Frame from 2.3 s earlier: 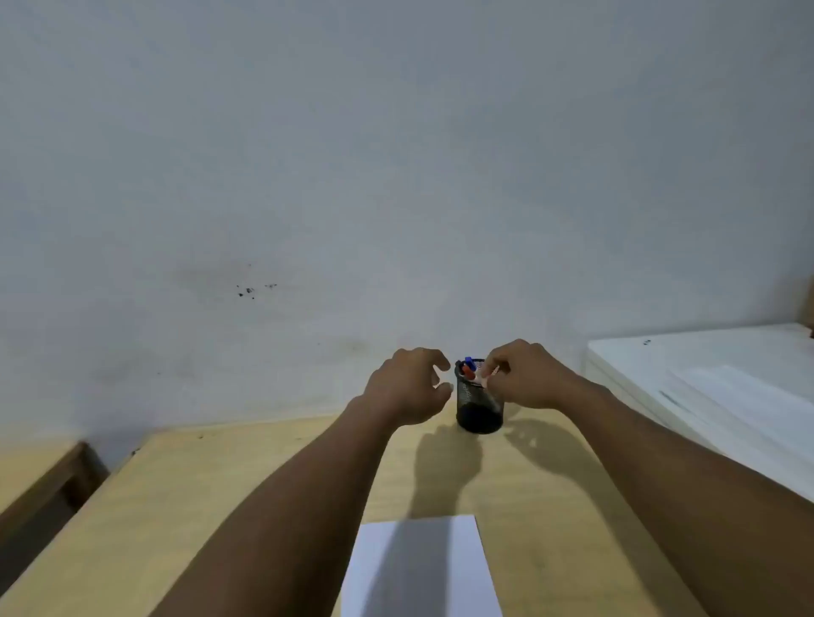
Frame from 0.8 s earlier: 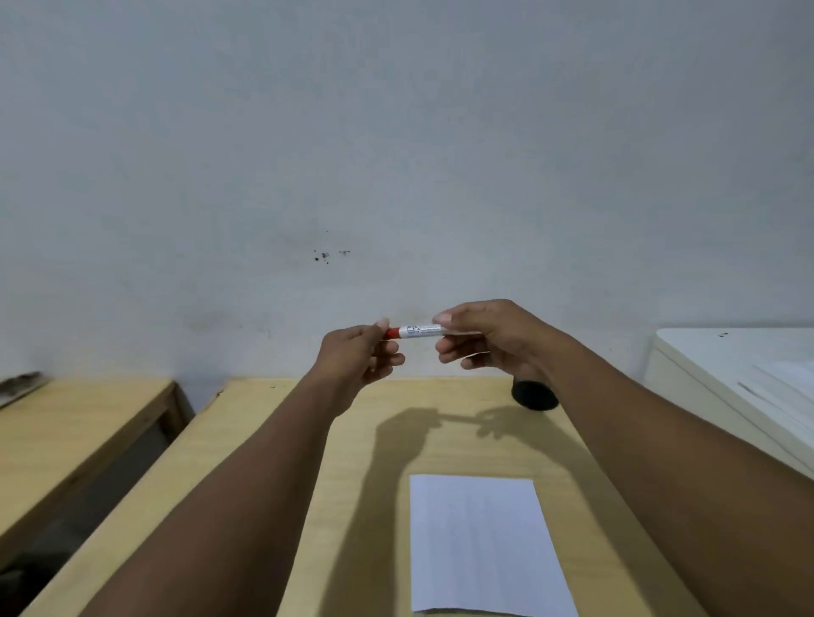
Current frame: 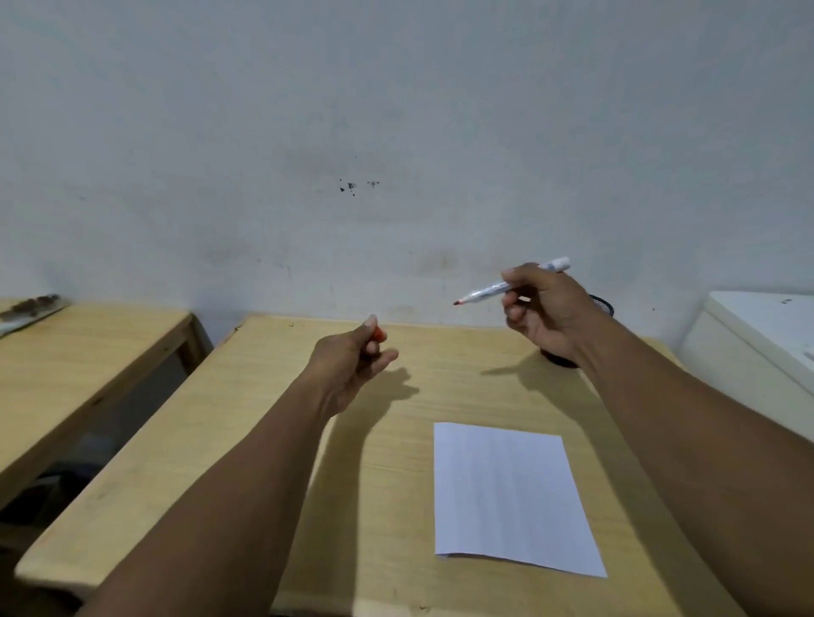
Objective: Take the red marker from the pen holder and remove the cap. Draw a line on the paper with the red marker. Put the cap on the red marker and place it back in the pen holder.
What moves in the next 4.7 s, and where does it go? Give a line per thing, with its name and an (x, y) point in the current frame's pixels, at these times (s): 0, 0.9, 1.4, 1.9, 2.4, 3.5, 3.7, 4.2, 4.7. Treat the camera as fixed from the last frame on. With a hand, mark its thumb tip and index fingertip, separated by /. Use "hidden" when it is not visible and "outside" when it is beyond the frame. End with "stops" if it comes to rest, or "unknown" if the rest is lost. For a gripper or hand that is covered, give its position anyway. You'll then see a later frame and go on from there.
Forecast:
red marker: (511, 282) (495, 406) (495, 403) (489, 409) (504, 393) (566, 277) (568, 280) (567, 277) (574, 318)
red marker cap: (379, 335) (396, 404) hidden hidden hidden (494, 287) (505, 289) (541, 295) (572, 301)
blue marker: (573, 318) (573, 318) (573, 318) (573, 318) (573, 318) (573, 318) (573, 318) (573, 318) (572, 301)
left hand: (377, 320)/(383, 340) (438, 461)/(411, 387) (450, 453)/(409, 389) (450, 466)/(408, 386) (453, 460)/(409, 390) (500, 282)/(500, 282) (513, 283)/(513, 285) (542, 253)/(535, 255) (576, 295)/(579, 274)
right hand: (500, 277)/(515, 281) (460, 404)/(461, 417) (459, 394)/(463, 412) (446, 410)/(460, 422) (465, 388)/(471, 401) (552, 268)/(548, 274) (553, 272)/(549, 278) (609, 282)/(621, 299) (622, 297)/(614, 303)

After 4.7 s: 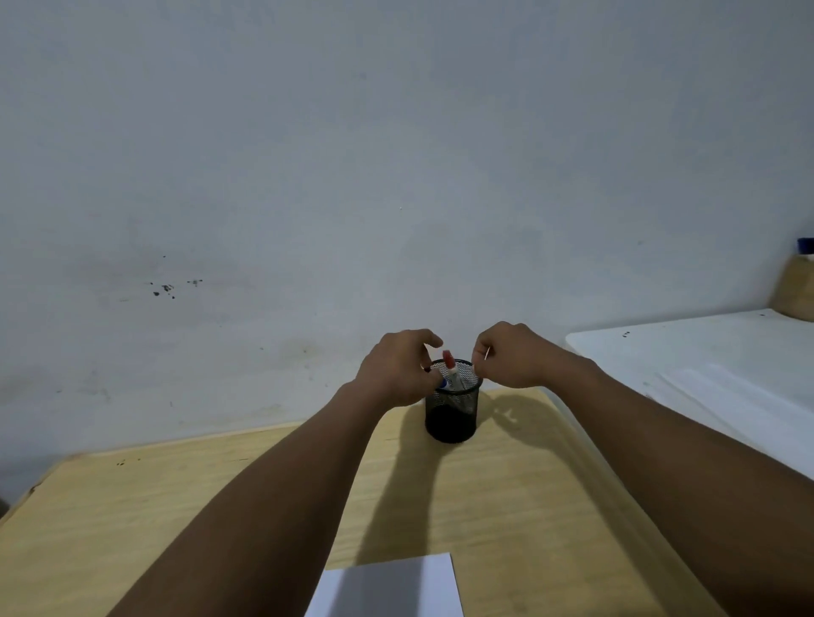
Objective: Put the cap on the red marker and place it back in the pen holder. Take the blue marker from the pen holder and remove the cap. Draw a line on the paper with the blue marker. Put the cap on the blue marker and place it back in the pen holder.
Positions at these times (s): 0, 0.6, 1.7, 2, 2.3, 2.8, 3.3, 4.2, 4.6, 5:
blue marker: (436, 379) (429, 357) (354, 403) (384, 487) (375, 518) (369, 528) (389, 488) (421, 338) (421, 338) (444, 370)
blue marker cap: (441, 383) (411, 331) (220, 506) (247, 556) (247, 565) (250, 560) (254, 556) (350, 367) (381, 345) (416, 349)
left hand: (439, 373)/(441, 346) (411, 313)/(407, 324) (212, 489)/(201, 520) (246, 562)/(253, 567) (292, 585)/(268, 550) outside/(277, 536) (289, 597)/(268, 555) (345, 362)/(348, 374) (377, 342)/(371, 357) (427, 347)/(417, 351)
right hand: (483, 366)/(479, 371) (465, 350)/(459, 353) (321, 419)/(307, 412) (323, 517)/(334, 520) (319, 547)/(328, 558) (306, 564)/(325, 569) (324, 512)/(338, 521) (391, 342)/(382, 354) (407, 334)/(422, 370) (469, 352)/(484, 363)

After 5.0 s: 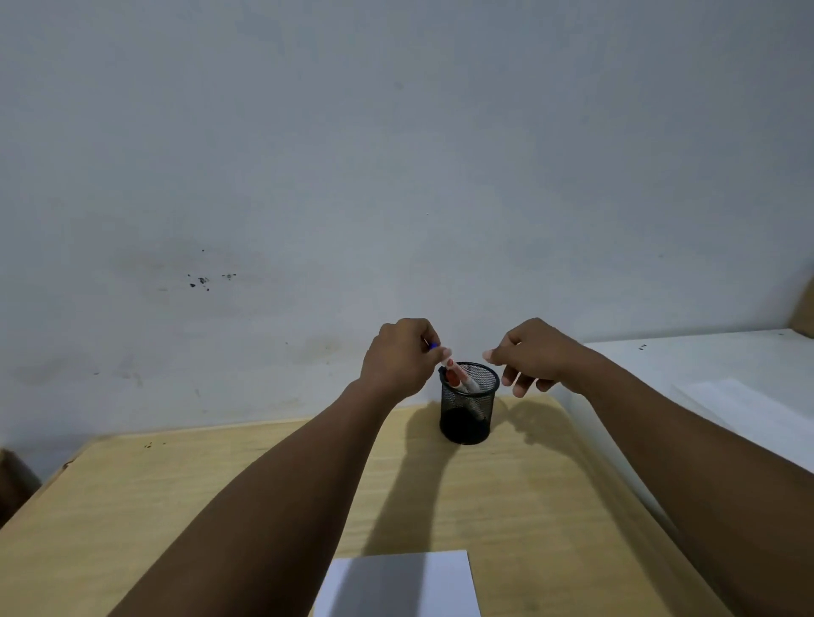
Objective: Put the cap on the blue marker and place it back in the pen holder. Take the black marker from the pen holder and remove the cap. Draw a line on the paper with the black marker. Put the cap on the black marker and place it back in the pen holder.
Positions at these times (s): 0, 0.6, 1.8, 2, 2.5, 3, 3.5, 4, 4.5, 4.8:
blue marker cap: (435, 350) (454, 373) stops
black marker: hidden (448, 376) (335, 407) (369, 399) (390, 479) (393, 516) (385, 522) (411, 482) (406, 385) (412, 386)
black marker cap: hidden (441, 362) (274, 430) (258, 469) (286, 545) (288, 552) (288, 551) (302, 484) (316, 414) (337, 406)
left hand: (447, 348)/(437, 352) (442, 353)/(441, 353) (272, 412)/(252, 454) (259, 451)/(238, 493) (295, 560)/(275, 561) outside/(285, 555) outside/(284, 555) (300, 564)/(279, 556) (314, 429)/(309, 416) (334, 422)/(329, 407)
right hand: (488, 356)/(502, 367) (474, 356)/(480, 366) (309, 408)/(302, 412) (343, 403)/(326, 402) (340, 493)/(354, 510) (346, 537)/(356, 548) (337, 550)/(353, 556) (357, 488)/(373, 501) (381, 384)/(372, 397) (385, 385)/(377, 395)

